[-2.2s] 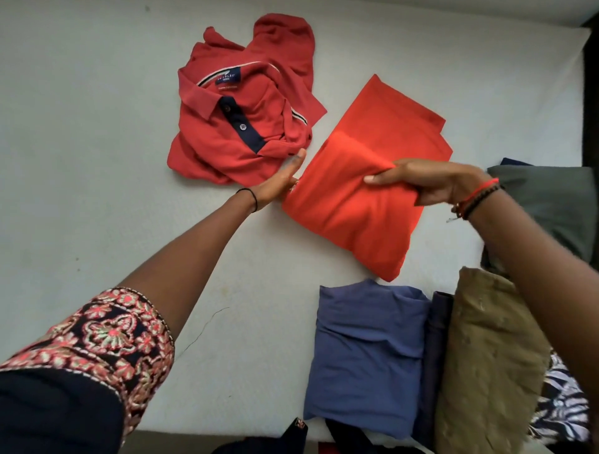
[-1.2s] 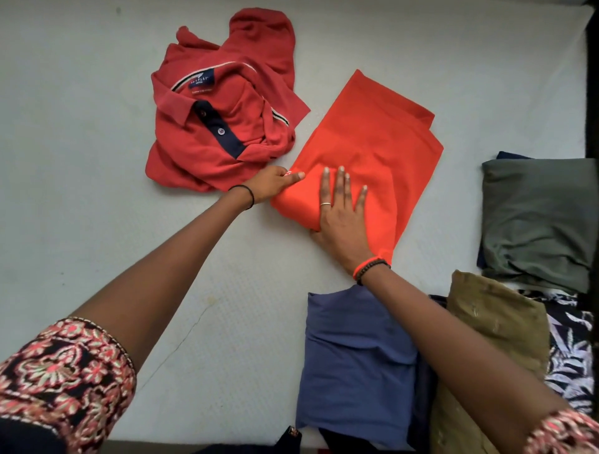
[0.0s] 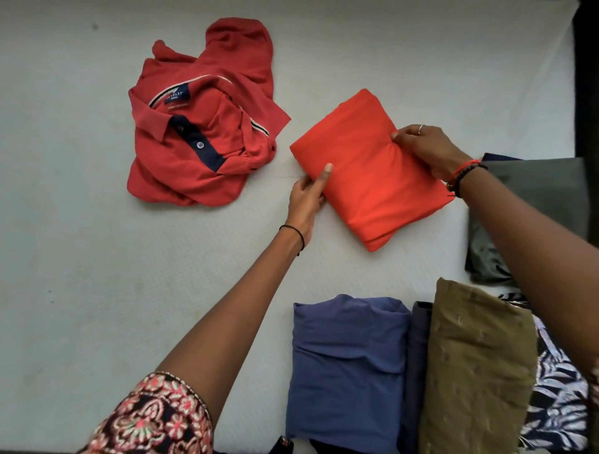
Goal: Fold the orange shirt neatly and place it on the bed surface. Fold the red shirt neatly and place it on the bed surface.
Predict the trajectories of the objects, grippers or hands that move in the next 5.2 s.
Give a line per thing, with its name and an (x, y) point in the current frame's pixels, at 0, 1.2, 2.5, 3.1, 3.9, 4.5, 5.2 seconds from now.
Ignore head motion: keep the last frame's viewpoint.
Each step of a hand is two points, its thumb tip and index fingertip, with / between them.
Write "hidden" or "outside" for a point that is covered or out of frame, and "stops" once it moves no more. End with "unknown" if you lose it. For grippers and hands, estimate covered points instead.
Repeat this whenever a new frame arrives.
orange shirt: (371, 168) (418, 209) (422, 211) (422, 211) (422, 211) hidden hidden
red polo shirt: (206, 120) (206, 120) (206, 116) (186, 134) hidden hidden hidden
left hand: (335, 165)/(331, 172) (395, 222)/(368, 197) (201, 136)/(183, 147) (210, 164)/(216, 185) unknown
right hand: (391, 135)/(392, 140) (442, 208)/(446, 196) (260, 167)/(251, 138) (221, 184)/(227, 189) unknown

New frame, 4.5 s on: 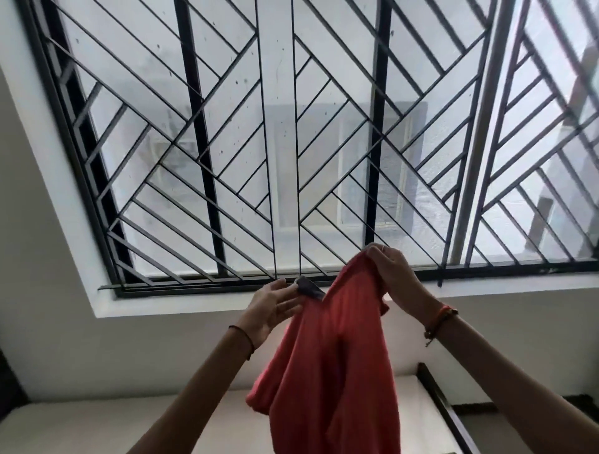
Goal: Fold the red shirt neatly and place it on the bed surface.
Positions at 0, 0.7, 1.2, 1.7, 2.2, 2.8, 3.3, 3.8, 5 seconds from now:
red polo shirt: (332, 365) (403, 358) (389, 342) (380, 336) (366, 333) (367, 328) (366, 329) (368, 332) (345, 330)
left hand: (296, 287)/(292, 281) (365, 313)/(367, 323) (334, 278)/(332, 280) (327, 251)/(329, 252) (335, 231)/(337, 237) (361, 229)/(367, 237) (355, 226)/(367, 226) (367, 225)/(371, 234) (348, 253)/(347, 259)
right hand: (365, 251)/(362, 260) (406, 202)/(393, 207) (426, 223)/(420, 221) (434, 231)/(430, 229) (402, 220)/(394, 217) (368, 222)/(364, 218) (365, 223)/(358, 212) (372, 223)/(363, 220) (351, 250)/(351, 251)

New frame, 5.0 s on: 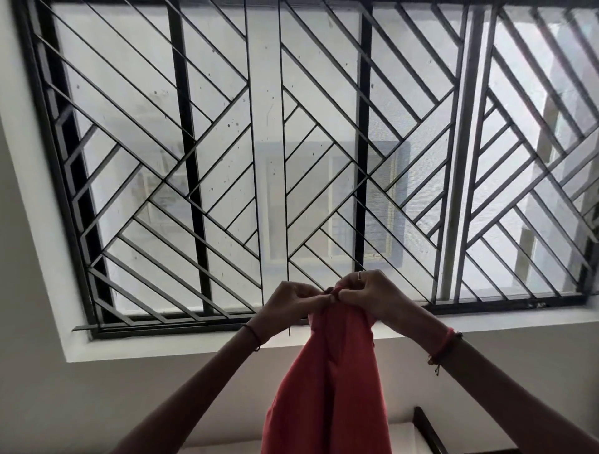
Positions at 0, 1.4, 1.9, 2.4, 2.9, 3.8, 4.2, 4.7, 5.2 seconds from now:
red polo shirt: (329, 382) (320, 379) (320, 398) (337, 416) (339, 408) (348, 418) (333, 438) (326, 448) (327, 452)
left hand: (332, 298)/(330, 305) (326, 286)/(336, 300) (323, 292)/(330, 304) (336, 351)/(332, 330) (301, 319)/(308, 318) (336, 330)/(338, 333) (328, 330)/(333, 332) (324, 341)/(330, 339) (320, 346)/(325, 346)
right hand: (335, 294)/(334, 297) (321, 306)/(329, 305) (325, 313)/(330, 317) (343, 294)/(335, 295) (354, 298)/(342, 294) (336, 307)/(334, 307) (336, 313)/(350, 316) (332, 344)/(334, 336) (335, 348)/(337, 352)

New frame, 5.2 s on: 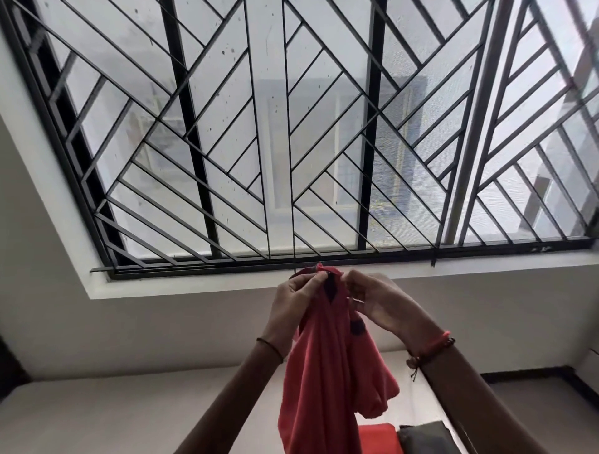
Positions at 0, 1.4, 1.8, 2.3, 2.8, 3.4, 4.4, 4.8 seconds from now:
red polo shirt: (329, 367) (337, 375) (339, 368) (339, 362) (320, 372) (345, 356) (276, 369) (308, 379)
left hand: (324, 278)/(329, 278) (333, 285)/(337, 277) (339, 277)/(336, 274) (336, 277)/(343, 260) (331, 286)/(327, 263) (309, 351)/(306, 359) (295, 244)/(303, 252) (282, 281)/(286, 284)
right hand: (339, 280)/(341, 282) (335, 290)/(336, 282) (347, 279)/(343, 270) (349, 270)/(347, 267) (340, 310)/(337, 299) (367, 273)/(365, 265) (301, 271)/(310, 270) (309, 278)/(300, 276)

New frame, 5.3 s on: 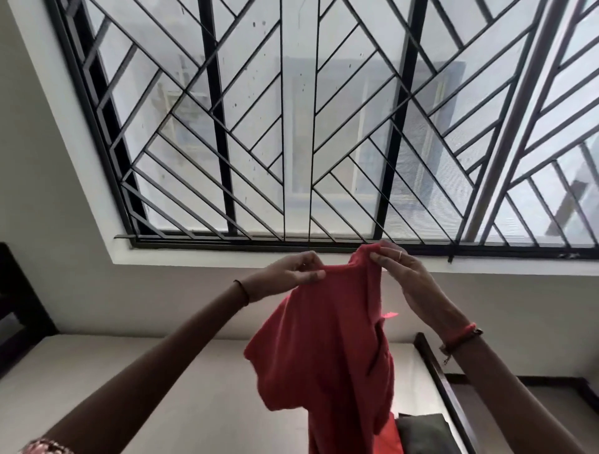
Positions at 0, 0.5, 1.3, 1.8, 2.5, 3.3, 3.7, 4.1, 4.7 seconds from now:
red polo shirt: (332, 351) (320, 330) (316, 303) (301, 312) (320, 324) (306, 327) (306, 320) (310, 323) (319, 322)
left hand: (323, 275)/(323, 276) (349, 246)/(340, 251) (307, 197)/(312, 197) (311, 208)/(314, 212) (303, 232)/(311, 227) (304, 230)/(314, 227) (291, 214)/(298, 220) (247, 239)/(249, 238) (285, 254)/(281, 255)
right hand: (374, 255)/(363, 248) (364, 241)/(361, 234) (357, 288)/(354, 283) (359, 295)/(357, 287) (361, 301)/(362, 283) (365, 326)/(349, 296) (343, 330)/(332, 318) (374, 265)/(360, 270) (340, 256)/(347, 257)

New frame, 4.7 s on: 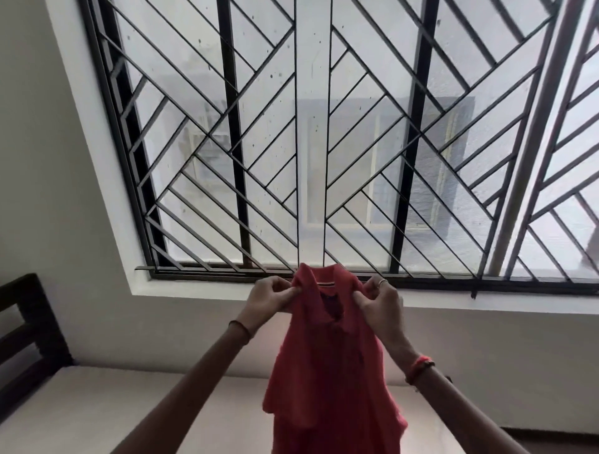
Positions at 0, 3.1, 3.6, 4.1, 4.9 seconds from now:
red polo shirt: (333, 367) hidden hidden (323, 329) (291, 346)

